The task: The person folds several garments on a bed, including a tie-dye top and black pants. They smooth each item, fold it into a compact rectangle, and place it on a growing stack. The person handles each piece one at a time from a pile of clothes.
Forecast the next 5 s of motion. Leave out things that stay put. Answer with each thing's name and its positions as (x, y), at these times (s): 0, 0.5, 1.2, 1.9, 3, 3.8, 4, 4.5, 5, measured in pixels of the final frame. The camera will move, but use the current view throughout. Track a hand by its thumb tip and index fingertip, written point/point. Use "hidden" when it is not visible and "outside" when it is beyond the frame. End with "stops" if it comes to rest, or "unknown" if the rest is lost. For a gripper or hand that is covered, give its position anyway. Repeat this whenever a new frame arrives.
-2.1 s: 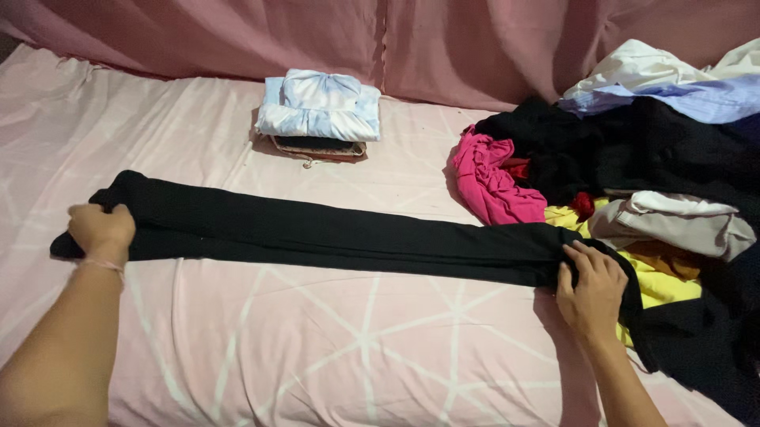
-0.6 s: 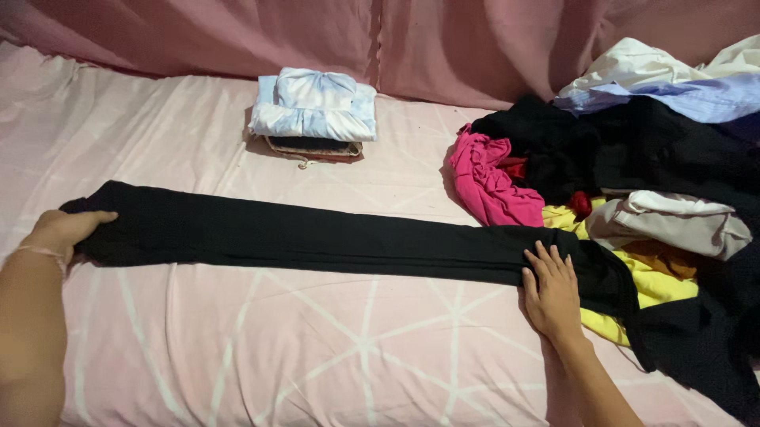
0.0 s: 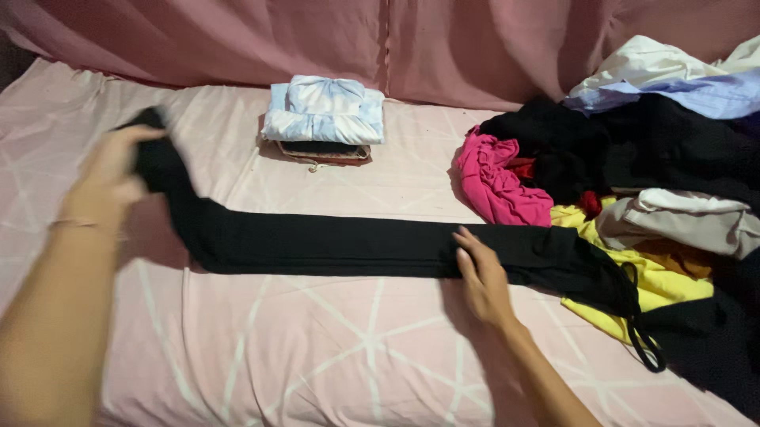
black spaghetti-strap dress: (350, 247) (433, 251) (433, 258) (359, 256) stops
left hand: (162, 129)/(162, 130) (457, 202)/(449, 195) (323, 216)/(296, 235) (206, 192)/(185, 204) (485, 270)/(489, 266) (472, 273)/(479, 262) (486, 289)/(486, 273) (501, 317)/(497, 301) (470, 287)/(467, 282)
right hand: (463, 255)/(458, 237) (494, 207)/(439, 213) (467, 259)/(469, 253) (429, 239)/(424, 232) (534, 220)/(542, 221) (500, 288)/(509, 281) (523, 265)/(523, 259) (519, 235)/(518, 222) (510, 253)/(507, 239)

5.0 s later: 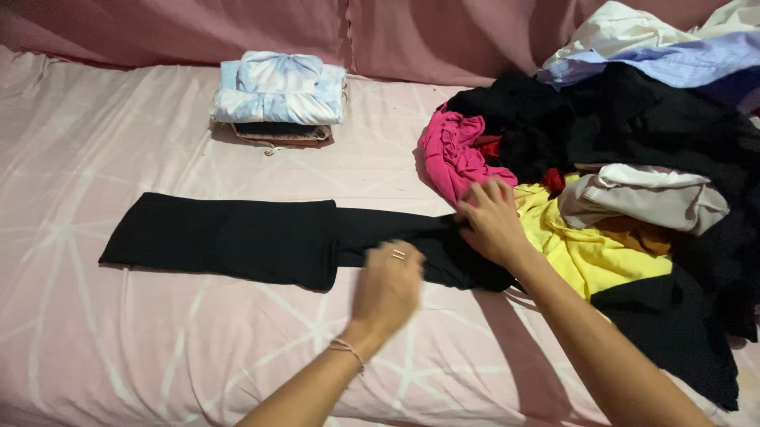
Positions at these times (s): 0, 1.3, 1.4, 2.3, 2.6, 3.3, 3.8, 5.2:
black spaghetti-strap dress: (309, 243) (316, 233) (315, 233) (313, 231) (306, 224) (284, 225) (277, 226) (337, 226)
left hand: (418, 268)/(415, 263) (155, 208)/(108, 208) (143, 209)/(95, 226) (198, 202)/(180, 199) (332, 281)/(327, 278) (141, 222)/(146, 209) (155, 251)/(156, 252) (328, 200)/(320, 196)
right hand: (463, 231)/(459, 217) (337, 232)/(344, 223) (337, 233)/(346, 223) (339, 228)/(350, 224) (322, 184)/(332, 191) (280, 202)/(290, 198) (284, 223)/(290, 198) (352, 184)/(332, 206)

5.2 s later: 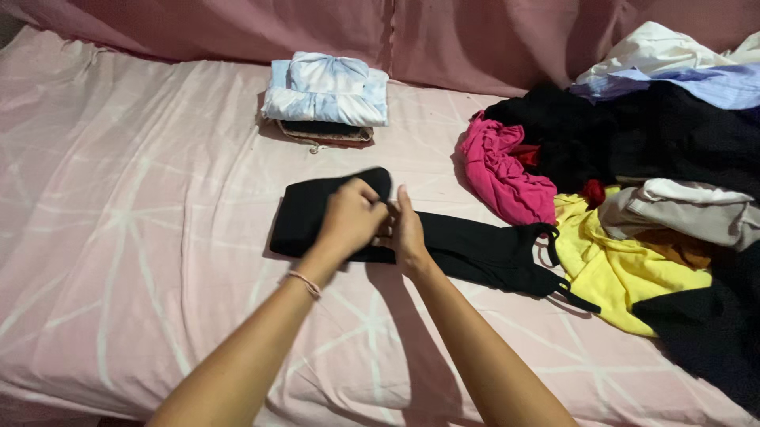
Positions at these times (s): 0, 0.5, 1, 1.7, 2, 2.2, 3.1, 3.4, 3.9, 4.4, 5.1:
black spaghetti-strap dress: (386, 231) (399, 229) (393, 234) (394, 235) (348, 222) (361, 226) (427, 254) (428, 254) (415, 251) (422, 252) (447, 236)
left hand: (382, 205)/(373, 201) (373, 233)/(367, 204) (362, 231)/(354, 200) (319, 208)/(305, 203) (261, 173)/(231, 163) (329, 156)/(298, 127) (418, 227)/(418, 211) (427, 246)/(419, 217) (388, 217)/(355, 196) (391, 227)/(370, 203) (445, 211)/(440, 173)
right hand: (402, 190)/(379, 211) (402, 229)/(421, 205) (386, 241)/(405, 209) (406, 239)/(419, 212) (439, 225)/(435, 216) (453, 218)/(434, 216) (436, 233)/(436, 212) (434, 242)/(439, 221) (443, 243)/(450, 219) (444, 242)/(447, 217) (493, 193)/(445, 224)

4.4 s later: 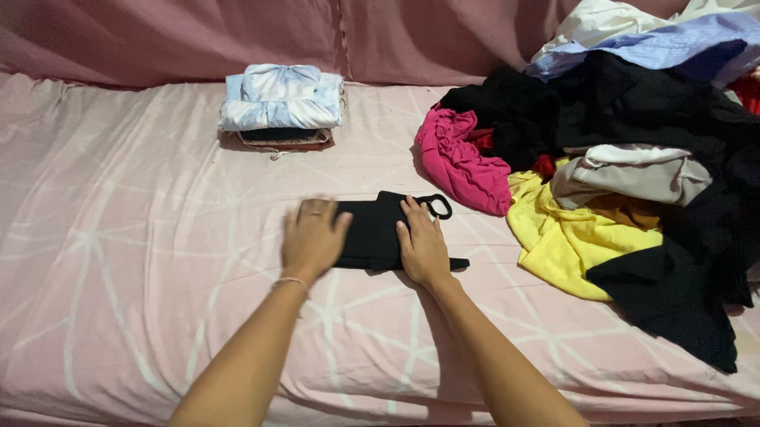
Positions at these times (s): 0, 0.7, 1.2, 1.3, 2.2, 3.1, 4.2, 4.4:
black spaghetti-strap dress: (373, 235) (372, 211) (387, 225) (380, 226) (291, 96) (290, 85) (277, 95) (277, 95)
left hand: (347, 216)/(328, 197) (383, 191)/(374, 157) (372, 208)/(343, 216) (343, 194)/(318, 221) (272, 88)/(253, 75) (271, 80)/(256, 64) (418, 123)/(416, 125) (476, 136)/(473, 138)
right hand: (400, 225)/(403, 202) (438, 172)/(400, 208) (408, 225)/(395, 219) (409, 231)/(394, 222) (306, 87)/(305, 90) (305, 83)/(322, 54) (426, 128)/(427, 121) (488, 141)/(490, 136)

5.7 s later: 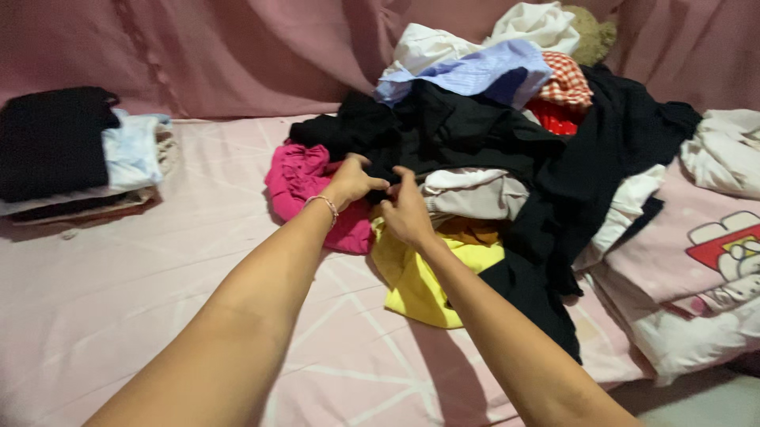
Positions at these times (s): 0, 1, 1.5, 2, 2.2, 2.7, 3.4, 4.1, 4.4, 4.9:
black short-sleeved top: (359, 142) (333, 274) (295, 271) (219, 306) (215, 309) (181, 188) (190, 244) (178, 203) (130, 174) (198, 303)
left hand: (385, 186)/(371, 164) (279, 228)/(289, 230) (211, 223)/(226, 198) (143, 182)/(146, 164) (132, 175)/(128, 142) outside outside outside outside outside
right hand: (388, 202)/(396, 172) (301, 218)/(298, 230) (231, 211)/(223, 217) (207, 214)/(192, 160) (125, 224)/(166, 170) (242, 172)/(247, 152) (320, 169)/(314, 154) (353, 138)/(315, 153) (379, 156)/(362, 140) (365, 282)/(393, 245)

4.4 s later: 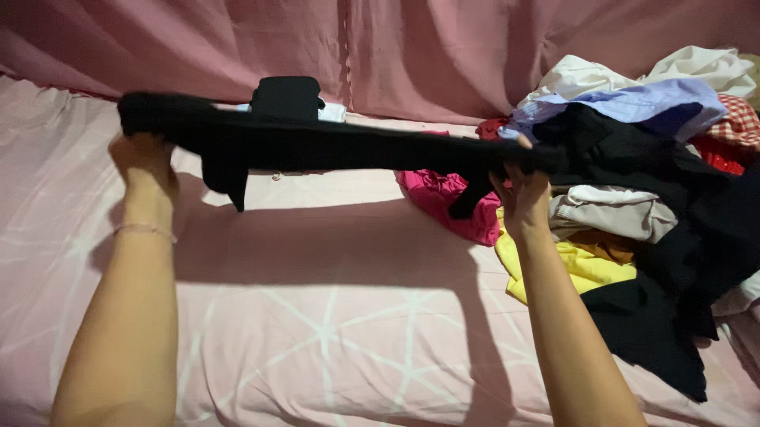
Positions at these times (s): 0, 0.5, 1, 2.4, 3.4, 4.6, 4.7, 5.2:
black short-sleeved top: (338, 145) (356, 251) (347, 255) (339, 279) (337, 255) (325, 215) (323, 198) (311, 183)
left hand: (141, 113)/(148, 109) (174, 255)/(182, 231) (186, 194)/(187, 194) (339, 244)/(334, 237) (234, 221)/(230, 210) (167, 172)/(188, 170) (148, 145)/(158, 136) (111, 169)/(121, 146)
right hand: (539, 161)/(523, 147) (494, 269)/(524, 244) (511, 242)/(512, 231) (372, 232)/(372, 228) (455, 192)/(457, 189) (463, 180)/(434, 190) (481, 160)/(453, 174) (485, 188)/(481, 158)

